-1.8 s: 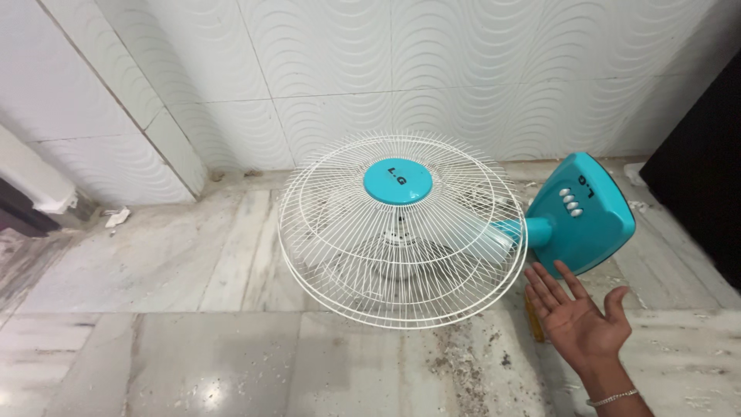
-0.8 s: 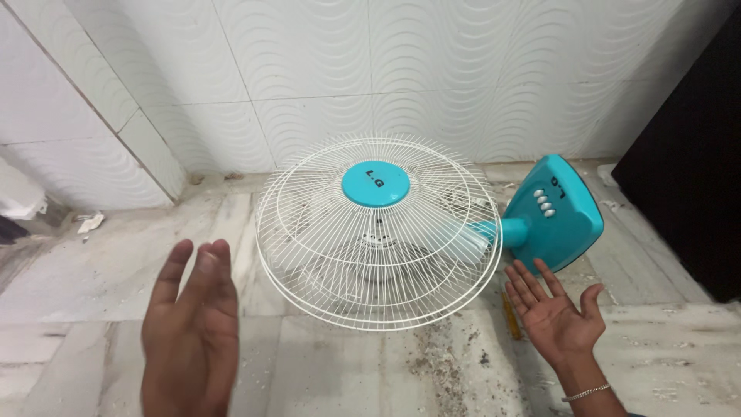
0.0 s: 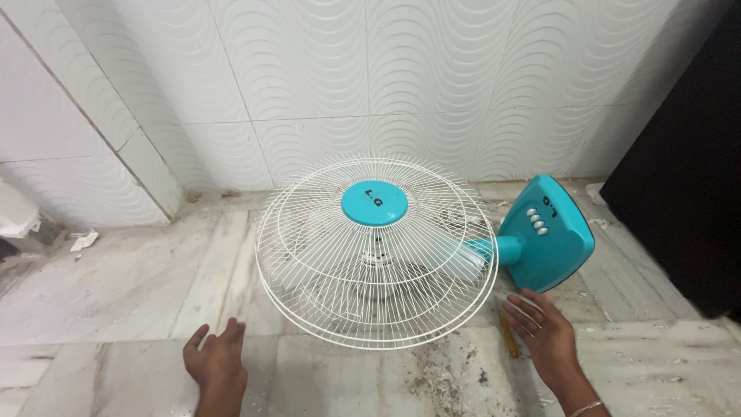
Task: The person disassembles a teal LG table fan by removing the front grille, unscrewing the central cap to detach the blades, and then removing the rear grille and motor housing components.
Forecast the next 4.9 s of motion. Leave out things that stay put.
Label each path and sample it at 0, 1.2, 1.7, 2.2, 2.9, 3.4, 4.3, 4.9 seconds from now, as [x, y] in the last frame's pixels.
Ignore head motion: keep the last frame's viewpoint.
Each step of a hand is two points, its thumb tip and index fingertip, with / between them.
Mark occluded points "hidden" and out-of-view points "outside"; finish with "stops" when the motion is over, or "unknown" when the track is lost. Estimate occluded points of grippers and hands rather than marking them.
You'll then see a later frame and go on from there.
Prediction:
left hand: [238, 328]/[207, 329] [248, 308]/[240, 308] [245, 306]/[252, 323] [249, 307]/[257, 322] [220, 282]/[219, 277] [235, 235]/[233, 239] [266, 214]/[271, 224] [257, 214]/[265, 214]
right hand: [547, 294]/[523, 292] [512, 309]/[515, 321] [519, 301]/[524, 293] [518, 300]/[518, 293] [523, 312]/[523, 304] [530, 250]/[525, 250] [482, 221]/[489, 218] [483, 214]/[490, 210]

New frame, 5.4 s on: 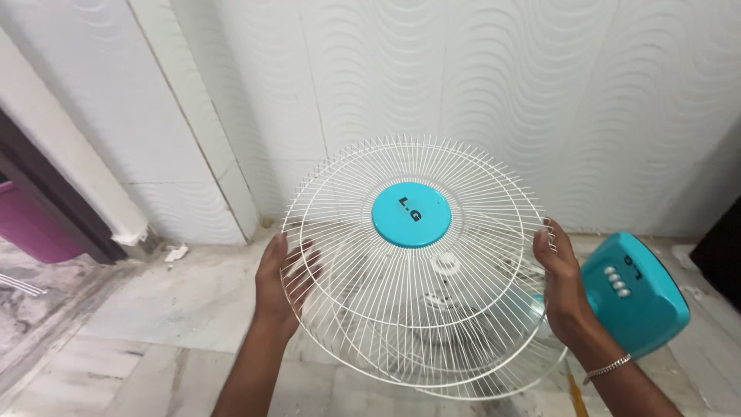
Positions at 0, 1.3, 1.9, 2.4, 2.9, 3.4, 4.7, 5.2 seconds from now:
white wire front grille with teal badge: [412, 241] [158, 225] [210, 322] [218, 330] [218, 325] [223, 320] stops
left hand: [279, 237]/[290, 231] [185, 297]/[126, 245] [248, 368]/[271, 321] [265, 388]/[281, 338] [275, 364]/[254, 345] [269, 368]/[243, 356] [330, 298]/[314, 285] [356, 309]/[320, 292]
right hand: [546, 232]/[541, 223] [421, 301]/[426, 273] [435, 309]/[437, 281] [433, 317]/[437, 288] [438, 322]/[440, 289] [440, 321]/[441, 290] [564, 328]/[576, 304] [663, 297]/[689, 282]

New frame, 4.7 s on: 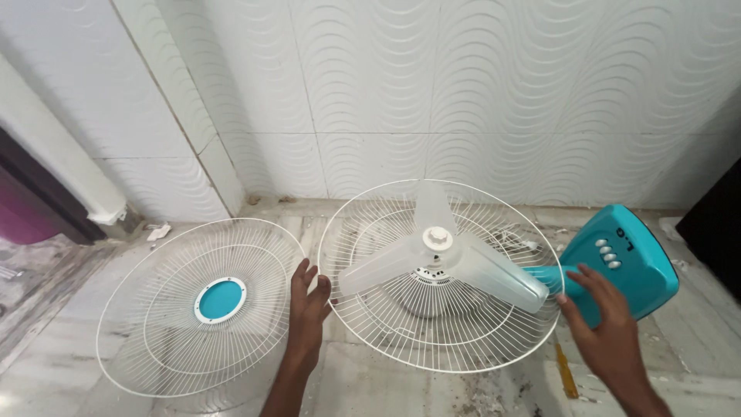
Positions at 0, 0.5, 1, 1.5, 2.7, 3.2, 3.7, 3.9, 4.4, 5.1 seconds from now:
teal LG table fan: [500, 278] [500, 278] [500, 278] [500, 278] [500, 278] [501, 272] [497, 275] [497, 278] [479, 277] [457, 244]
yellow screwdriver: [565, 371] [565, 371] [558, 355] [609, 353] [686, 398] stops
translucent three-blade fan propeller: [437, 247] [437, 247] [437, 247] [437, 247] [437, 247] [437, 244] [433, 246] [433, 248] [427, 243] [428, 190]
left hand: [323, 275]/[305, 261] [350, 285]/[312, 269] [348, 294]/[312, 270] [345, 294]/[310, 271] [350, 291]/[314, 271] [323, 275]/[315, 267] [349, 259]/[313, 265] [346, 259]/[327, 263] [333, 244]/[309, 233] [333, 142]/[303, 105]
right hand: [558, 299]/[571, 276] [657, 267]/[684, 252] [545, 369]/[564, 361] [615, 378]/[622, 373] [649, 295]/[674, 283] [610, 260]/[649, 238] [607, 270]/[643, 261] [609, 271]/[641, 266] [596, 281]/[621, 278] [558, 293]/[570, 301]

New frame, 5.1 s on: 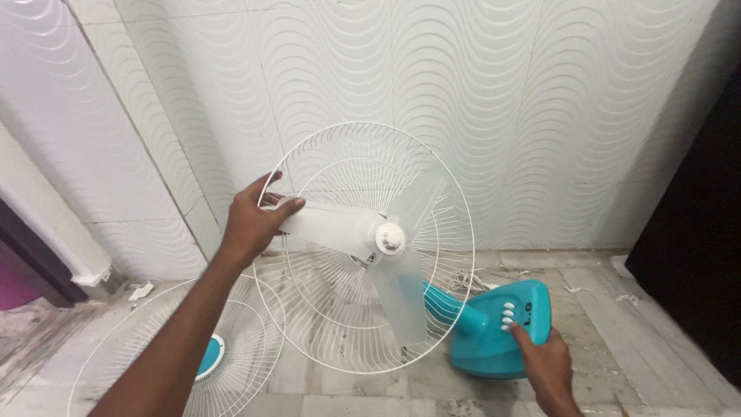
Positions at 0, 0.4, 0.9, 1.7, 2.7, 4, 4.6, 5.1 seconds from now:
teal LG table fan: [411, 284] [407, 271] [419, 268] [407, 273] [408, 271] [402, 263] [402, 264] [406, 273]
translucent three-blade fan propeller: [386, 239] [405, 231] [427, 239] [397, 256] [412, 250] [397, 226] [398, 230] [402, 246]
left hand: [302, 201]/[278, 173] [340, 166]/[316, 114] [388, 150]/[376, 101] [369, 161]/[351, 140] [295, 190]/[287, 174] [272, 195]/[300, 209] stops
right hand: [511, 328]/[525, 336] [489, 342]/[492, 338] [435, 361]/[433, 357] [473, 346]/[460, 360] [519, 230]/[532, 220] [500, 203]/[516, 197] [503, 209]/[521, 201] [514, 231]/[534, 222]

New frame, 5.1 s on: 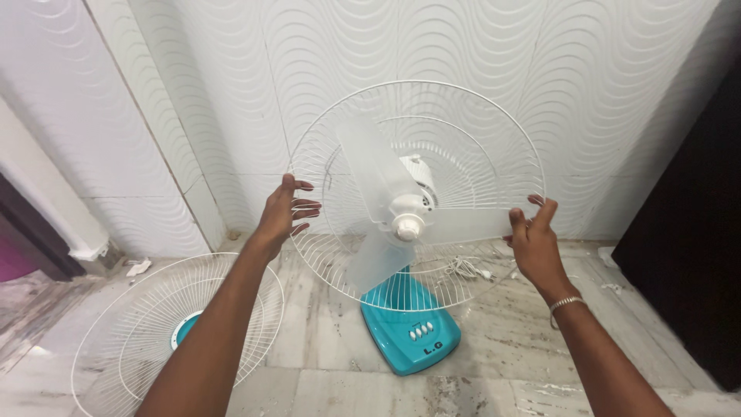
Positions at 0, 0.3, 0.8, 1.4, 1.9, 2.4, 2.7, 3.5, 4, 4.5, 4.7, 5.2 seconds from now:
teal LG table fan: [409, 248] [409, 253] [408, 255] [411, 252] [413, 245] [404, 235] [401, 232] [404, 238] [431, 244] [435, 259] [433, 262] [439, 266]
translucent three-blade fan propeller: [406, 221] [410, 228] [410, 232] [411, 233] [410, 222] [400, 210] [402, 209] [382, 215] [384, 236] [386, 263] [383, 268] [390, 272]
left hand: [287, 172]/[312, 190] [290, 175]/[312, 191] [371, 148]/[347, 102] [432, 99]/[412, 101] [400, 79]/[380, 94] [373, 80]/[353, 106] [371, 82]/[352, 109] [292, 114]/[292, 139] [271, 187]/[284, 204] [280, 251]/[295, 264] [280, 260]/[295, 274] [290, 265]/[302, 276]
right hand: [513, 207]/[532, 200] [514, 219]/[532, 213] [515, 222]/[530, 217] [524, 228]/[536, 219] [508, 288]/[519, 292] [452, 331]/[443, 343] [438, 319]/[456, 325] [471, 309]/[495, 308] [525, 287]/[558, 284] [531, 280]/[567, 270] [529, 283]/[563, 274] [528, 309]/[561, 301]

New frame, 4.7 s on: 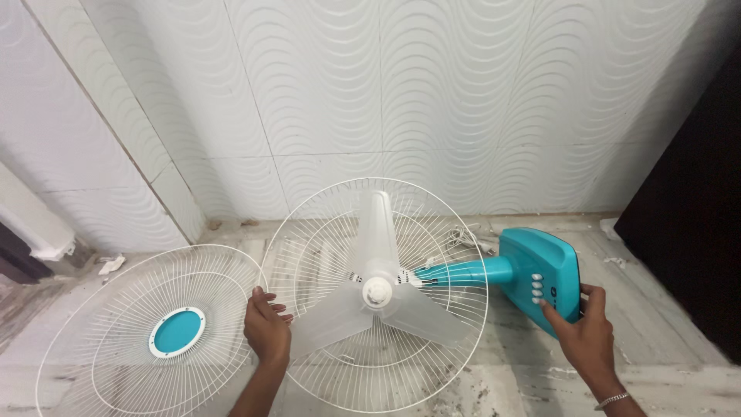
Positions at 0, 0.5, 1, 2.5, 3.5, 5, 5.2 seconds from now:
translucent three-blade fan propeller: [376, 292] [384, 293] [385, 295] [394, 294] stops
left hand: [257, 288]/[276, 298] [270, 289]/[285, 297] [285, 309]/[274, 304] [280, 326]/[267, 314] [297, 337]/[307, 337] [401, 305]/[386, 289] [395, 311]/[378, 284]
right hand: [541, 303]/[579, 291] [539, 330]/[575, 320] [534, 342]/[577, 334] [503, 343]/[502, 330] [486, 339]/[491, 304] stops

